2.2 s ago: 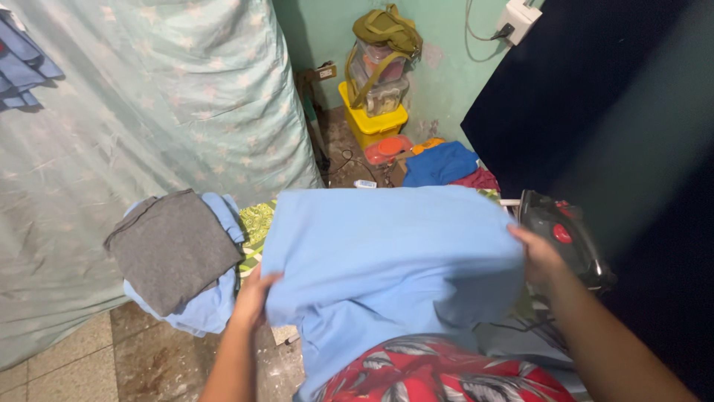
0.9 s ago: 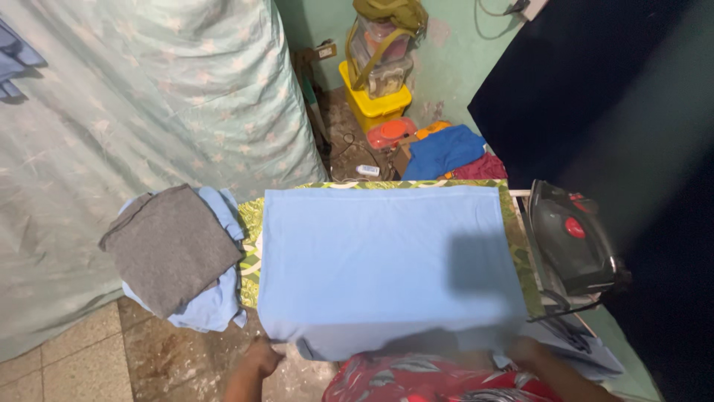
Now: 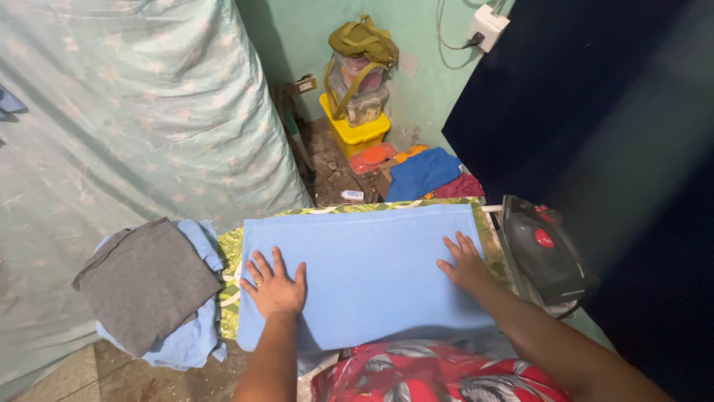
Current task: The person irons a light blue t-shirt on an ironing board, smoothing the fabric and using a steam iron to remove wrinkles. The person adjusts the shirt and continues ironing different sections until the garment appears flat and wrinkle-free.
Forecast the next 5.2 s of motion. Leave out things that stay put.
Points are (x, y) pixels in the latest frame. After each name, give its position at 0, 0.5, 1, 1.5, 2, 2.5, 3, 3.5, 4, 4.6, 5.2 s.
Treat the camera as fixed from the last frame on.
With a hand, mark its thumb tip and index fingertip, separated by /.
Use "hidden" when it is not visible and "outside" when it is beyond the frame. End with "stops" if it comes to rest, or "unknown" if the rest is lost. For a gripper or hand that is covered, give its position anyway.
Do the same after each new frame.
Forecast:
black and red steam iron: (543, 248) (538, 250) (459, 291) (462, 270) (464, 234) (455, 269) (441, 239) (455, 269) (403, 239) (382, 232) (475, 236)
left hand: (303, 266)/(273, 248) (368, 281)/(350, 251) unknown
right hand: (439, 262)/(445, 240) (533, 222)/(542, 237) (453, 269)/(459, 274) (460, 253)/(459, 242) (463, 203)/(466, 212) (452, 246)/(462, 251) (435, 213)/(447, 229) (456, 247)/(457, 251) (389, 213)/(399, 222) (365, 210)/(379, 215) (469, 209)/(481, 223)

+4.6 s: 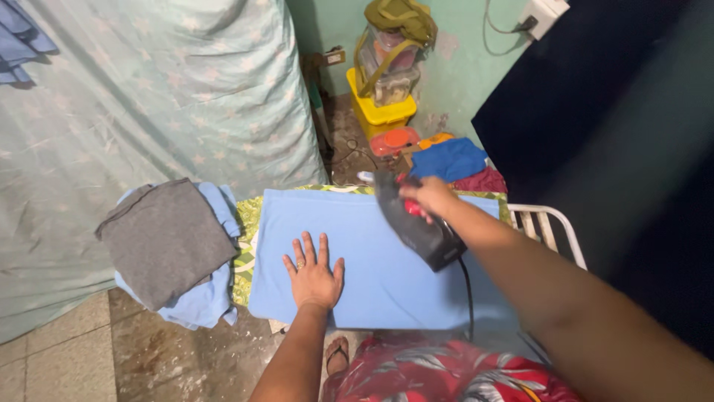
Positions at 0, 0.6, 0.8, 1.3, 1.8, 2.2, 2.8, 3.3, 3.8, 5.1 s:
black and red steam iron: (416, 221) (512, 236) (482, 282) (420, 225) (355, 212) (324, 235) (318, 253) (316, 290) (312, 306) (404, 224)
left hand: (341, 262)/(321, 235) (342, 261)/(321, 234) (341, 261)/(321, 235) (314, 267)/(291, 243) (306, 269)/(282, 245) (303, 272)/(277, 251) (286, 278)/(274, 256) (280, 304)/(269, 303) (267, 316)/(263, 310) (316, 265)/(290, 238)
right hand: (399, 196)/(412, 202) (508, 206)/(518, 223) (481, 262)/(486, 249) (404, 194)/(412, 206) (330, 187)/(349, 192) (298, 212)/(318, 214) (292, 234)/(310, 240) (303, 283)/(318, 279) (303, 310)/(318, 295) (392, 216)/(404, 194)

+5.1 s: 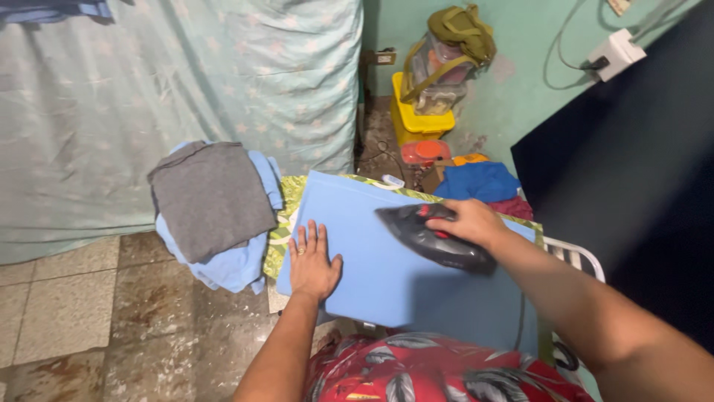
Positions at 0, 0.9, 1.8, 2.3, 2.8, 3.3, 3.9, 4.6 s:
light blue t-shirt: (407, 270) (407, 270) (407, 270) (407, 270) (407, 270) (407, 270) (418, 272) (437, 246)
black and red steam iron: (435, 236) (346, 204) (333, 273) (382, 300) (520, 309) (605, 295) (618, 300) (618, 300)
left hand: (339, 257)/(319, 225) (332, 261)/(323, 232) (272, 261)/(272, 252) (330, 248)/(323, 229) (334, 262)/(320, 234) (329, 263)/(309, 237) (307, 263)/(280, 254) (319, 139)/(309, 131)
right hand: (429, 226)/(442, 206) (330, 183)/(349, 177) (322, 263)/(344, 254) (376, 302)/(392, 283) (519, 292)/(534, 285) (607, 266)/(618, 287) (515, 321)/(526, 324) (614, 210)/(591, 209)

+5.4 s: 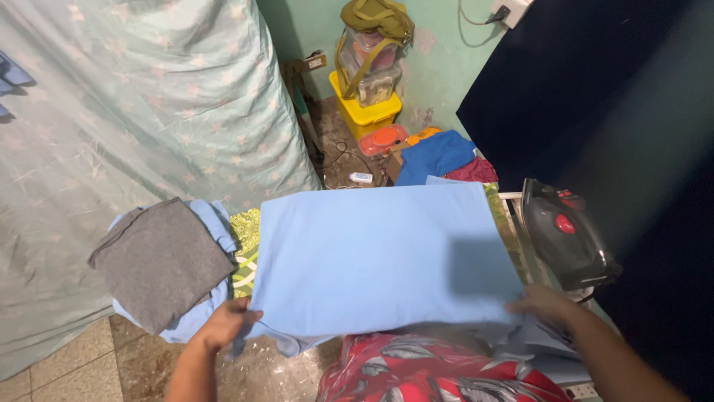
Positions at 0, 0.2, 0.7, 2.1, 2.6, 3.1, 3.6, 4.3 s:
black and red steam iron: (564, 232) (564, 232) (564, 232) (474, 240) (435, 286) (470, 227) (472, 234) (334, 221)
left hand: (260, 314)/(261, 309) (252, 317)/(256, 312) (325, 282)/(300, 255) (359, 270)/(338, 241) (358, 268)/(337, 238) (348, 285)/(328, 256) (347, 287)/(327, 258) (286, 282)/(256, 265)
right hand: (508, 310)/(514, 306) (517, 295)/(523, 288) (578, 218)/(591, 224) (473, 213)/(490, 205) (436, 269)/(450, 264) (464, 197)/(476, 212) (466, 207)/(474, 210) (325, 202)/(331, 191)

